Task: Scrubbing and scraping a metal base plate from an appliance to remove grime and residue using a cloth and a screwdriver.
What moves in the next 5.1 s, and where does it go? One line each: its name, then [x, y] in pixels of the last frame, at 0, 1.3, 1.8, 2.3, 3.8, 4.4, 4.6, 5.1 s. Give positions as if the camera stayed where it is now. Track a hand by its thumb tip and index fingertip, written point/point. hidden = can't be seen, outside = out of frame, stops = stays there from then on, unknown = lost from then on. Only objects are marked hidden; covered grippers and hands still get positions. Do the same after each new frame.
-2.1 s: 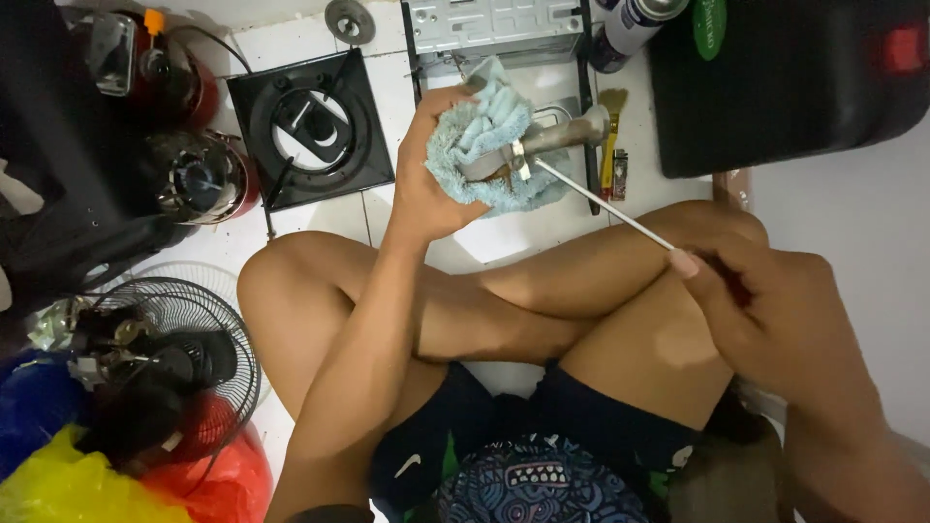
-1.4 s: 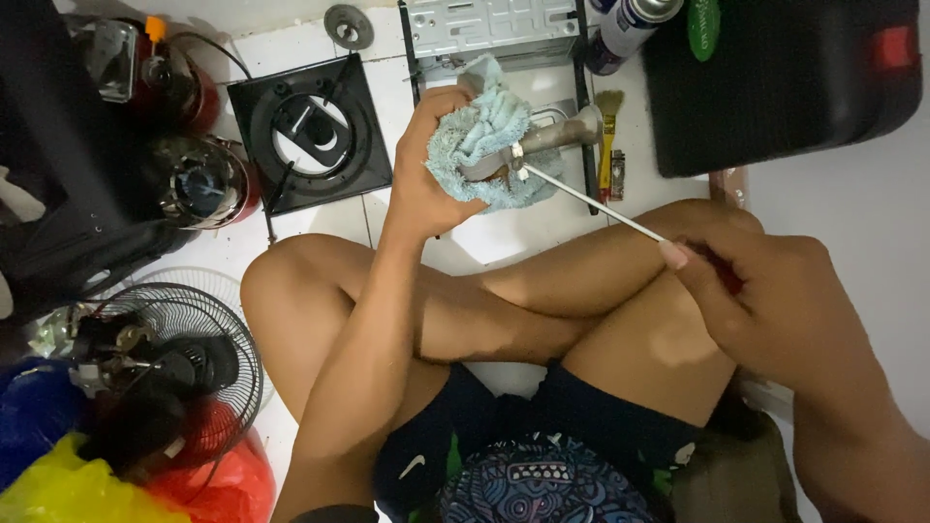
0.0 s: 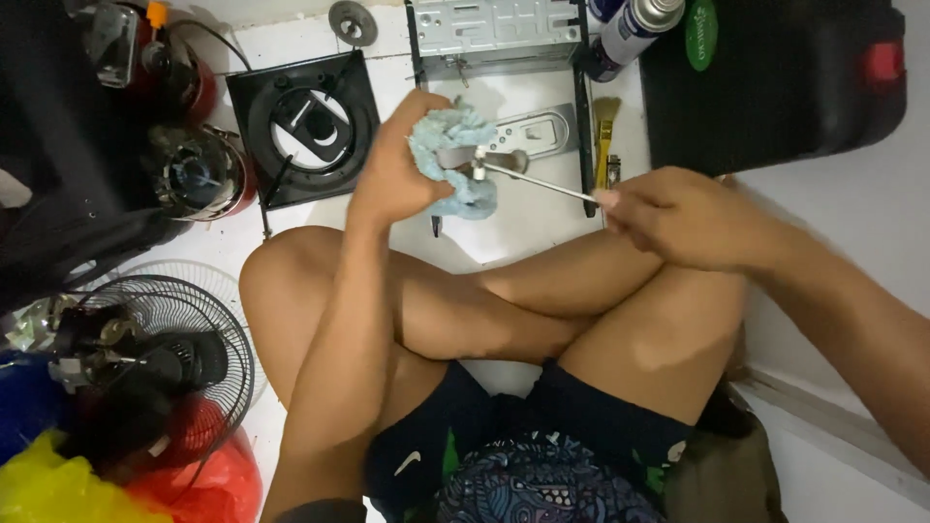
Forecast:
red-handled screwdriver: [581, 195] [559, 196] [573, 168] [584, 168] [592, 166] [585, 180] stops
light blue cloth: [452, 151] [442, 173] [450, 161] [461, 177] [466, 178] stops
metal burner with tube: [491, 160] [478, 167] [480, 159] [493, 169] [499, 170] [498, 167] [501, 170] [503, 177]
right hand: [602, 199]/[628, 246] [564, 194]/[593, 193] [585, 169]/[588, 131] [602, 160]/[640, 157] [629, 167]/[624, 123] [605, 199]/[623, 187] [606, 210]/[617, 190] [609, 196]/[628, 183]

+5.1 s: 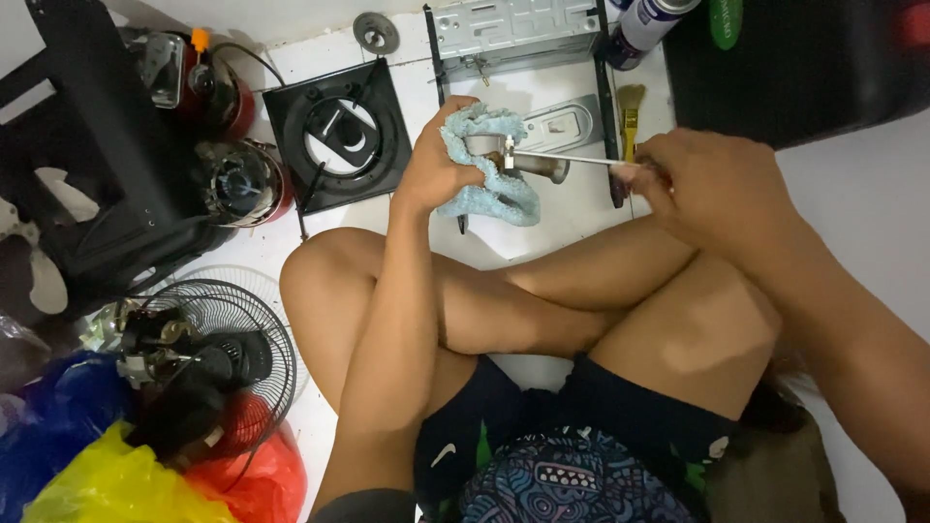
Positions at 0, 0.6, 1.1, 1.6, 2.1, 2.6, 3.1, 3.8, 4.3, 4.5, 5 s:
red-handled screwdriver: [604, 161] [598, 163] [582, 174] [542, 167] [567, 209] [553, 202] [547, 214] [529, 218] stops
light blue cloth: [488, 164] [487, 162] [486, 159] [481, 147] [411, 103] [427, 111] [438, 116] [456, 118] [456, 123] stops
metal burner with tube: [520, 160] [518, 153] [517, 145] [519, 126] [425, 64] [444, 78] [459, 85] [484, 94] [486, 97] stops
small white ceramic igniter: [509, 153] [505, 144] [499, 138] [495, 129] [408, 72] [430, 86] [443, 93] [473, 101] stops
left hand: [474, 175]/[480, 110] [473, 175]/[475, 103] [473, 172]/[472, 99] [488, 163]/[455, 89] [410, 119]/[350, 60] [429, 127]/[377, 62] [440, 127]/[390, 68] [458, 138]/[421, 73] [463, 137]/[421, 70] [466, 138]/[425, 72] [460, 143]/[425, 73]
right hand: [627, 168]/[646, 155] [617, 181]/[636, 160] [599, 200]/[606, 185] [538, 196]/[551, 187] [586, 221]/[592, 215] [564, 205]/[569, 208] [562, 219]/[564, 219] [525, 226]/[517, 219] [468, 268]/[449, 267] [461, 264]/[467, 269] [484, 270]/[487, 266]

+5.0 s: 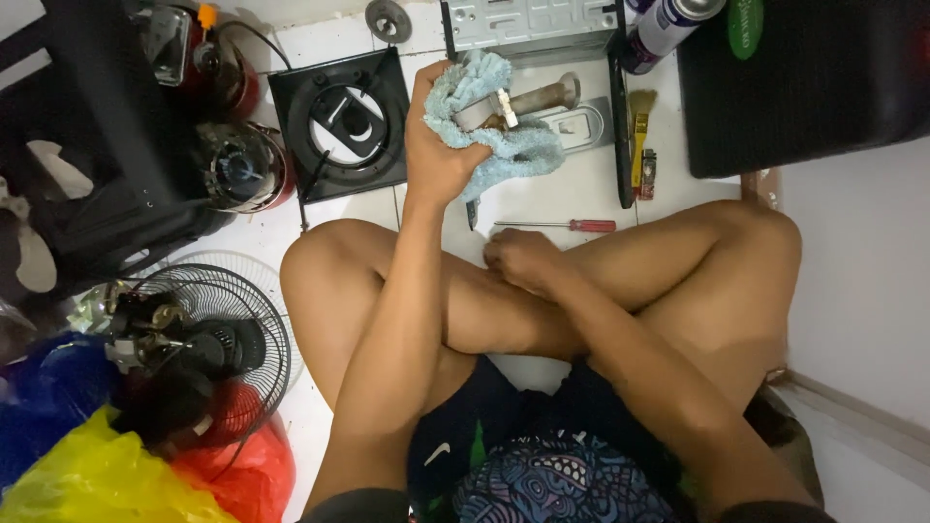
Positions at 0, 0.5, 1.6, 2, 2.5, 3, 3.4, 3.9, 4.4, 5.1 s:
light blue cloth: [487, 128] [490, 125] [525, 134] [526, 134] [446, 102] [237, 98] [176, 101] [188, 97] [192, 96] [194, 86]
metal burner with tube: [519, 105] [524, 107] [563, 139] [557, 140] [466, 77] [189, 67] [99, 73] [124, 68] [134, 66] [144, 57]
small white ceramic igniter: [506, 108] [519, 108] [567, 142] [578, 142] [586, 148] [496, 177] [374, 76] [333, 59] [311, 47] hidden
left hand: [488, 143]/[459, 70] [494, 139]/[469, 73] [533, 164]/[525, 95] [529, 166]/[524, 99] [451, 116]/[406, 52] [224, 129]/[147, 110] [169, 141]/[153, 130] [182, 140]/[165, 135] [185, 137]/[180, 122] [192, 121]/[141, 104]
right hand: [494, 270]/[498, 266] [576, 192]/[567, 182] [558, 170]/[560, 161] [573, 165]/[571, 158] [587, 172]/[578, 171] [503, 188]/[505, 185] [412, 92]/[414, 91] [364, 71]/[370, 66] [341, 52]/[351, 51] [340, 51]/[320, 45]

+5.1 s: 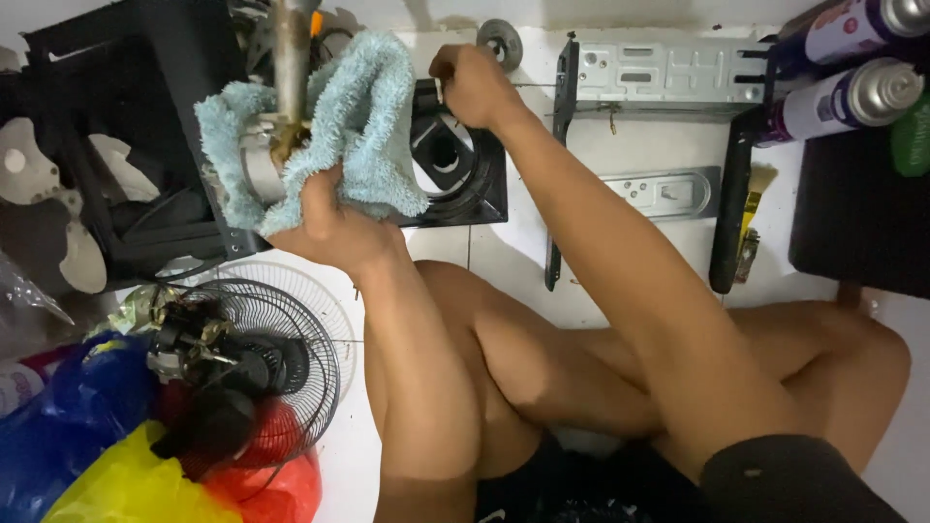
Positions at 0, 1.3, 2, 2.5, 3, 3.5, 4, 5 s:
red-handled screwdriver: [685, 333] [685, 333] [647, 304] [686, 331] [786, 347] [794, 358] [773, 332] [784, 336]
light blue cloth: [331, 138] [520, 227] [618, 278] [574, 253] [595, 266] [610, 280] [612, 261] [551, 219]
metal burner with tube: [286, 102] [540, 199] [645, 253] [585, 220] [586, 239] [636, 270] [644, 252] [625, 234]
left hand: [322, 177]/[272, 153] [525, 232]/[473, 181] [618, 271]/[609, 224] [585, 247]/[553, 188] [611, 263]/[581, 174] [602, 307]/[603, 187] [577, 283]/[606, 173] [520, 230]/[535, 167]
right hand: [456, 85]/[434, 74] [676, 318]/[670, 309] [653, 295]/[651, 280] [667, 322]/[666, 313] [754, 344]/[758, 321] [764, 349]/[753, 329] [738, 327]/[729, 320] [763, 324]/[754, 321]

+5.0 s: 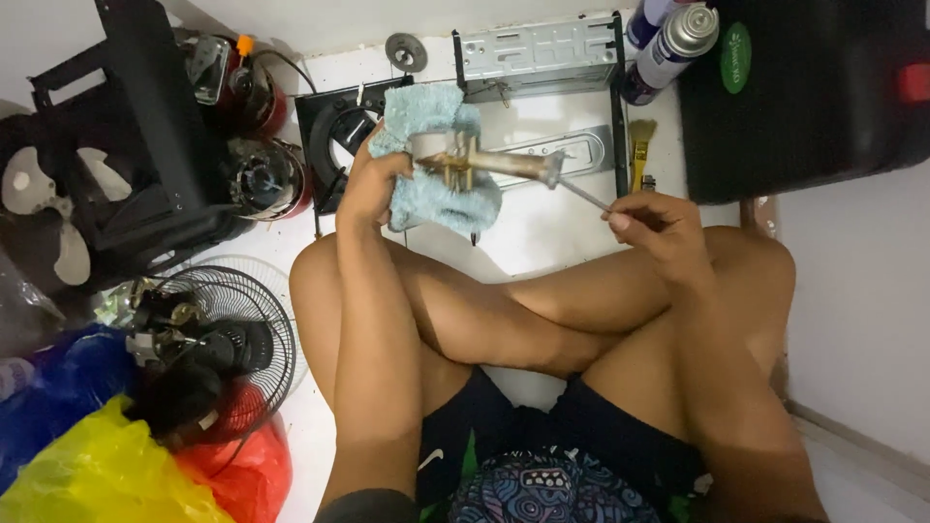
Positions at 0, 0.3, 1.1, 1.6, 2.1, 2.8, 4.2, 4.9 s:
red-handled screwdriver: [599, 205] [630, 166] [404, 79] [406, 63] [420, 51] [395, 51] [608, 226] [592, 229]
light blue cloth: [433, 163] [466, 229] [469, 296] [463, 294] [456, 292] [485, 295] [537, 280] [546, 264]
metal burner with tube: [487, 160] [515, 101] [309, 60] [315, 72] [332, 73] [309, 70] [350, 72] [350, 72]
left hand: [405, 173]/[412, 121] [479, 217]/[477, 178] [536, 282]/[540, 282] [533, 278]/[542, 277] [537, 283]/[537, 285] [564, 269]/[559, 266] [536, 274]/[524, 245] [527, 262]/[499, 247]
right hand: [613, 217]/[609, 218] [644, 184]/[641, 186] [413, 91]/[420, 96] [417, 64]/[421, 60] [435, 52]/[446, 40] [409, 56]/[415, 54] [618, 241]/[620, 232] [596, 251]/[596, 236]

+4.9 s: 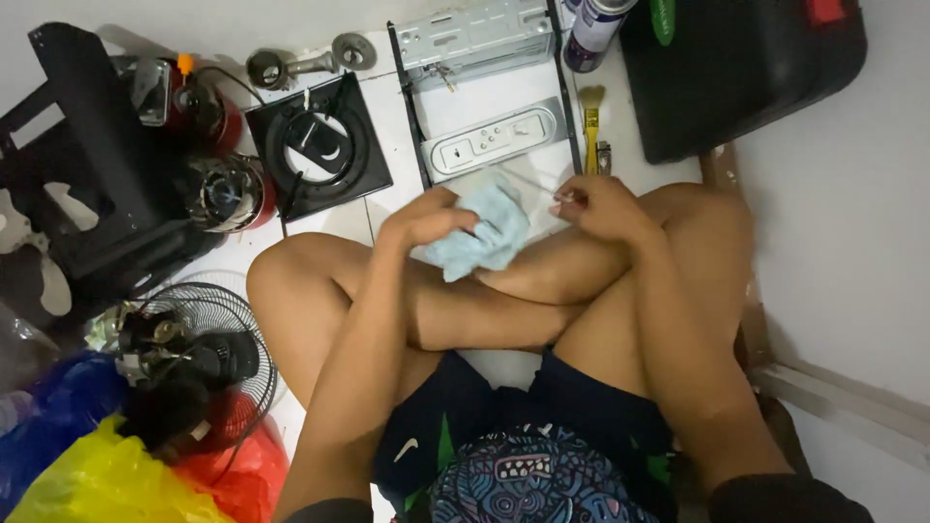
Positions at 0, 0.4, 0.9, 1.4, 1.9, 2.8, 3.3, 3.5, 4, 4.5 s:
red-handled screwdriver: [552, 192] [520, 218] [511, 223] [503, 229] stops
light blue cloth: [480, 227] [472, 200] [529, 212] [711, 232] [832, 313] stops
left hand: [482, 231]/[461, 222] [448, 206]/[445, 210] [526, 238]/[519, 225] [463, 182]/[466, 168] [478, 192]/[478, 170] [488, 177]/[476, 125] [491, 172]/[486, 110] [483, 171]/[488, 106] [475, 145]/[487, 104] [459, 142]/[476, 99]
right hand: [557, 213]/[558, 198] [529, 228]/[521, 216] [542, 210]/[548, 155] [761, 210]/[770, 203] [662, 210]/[671, 174] [617, 154]/[624, 153] [610, 166]/[619, 165] [617, 168]/[622, 166] [609, 169]/[614, 165] [599, 163]/[609, 164]

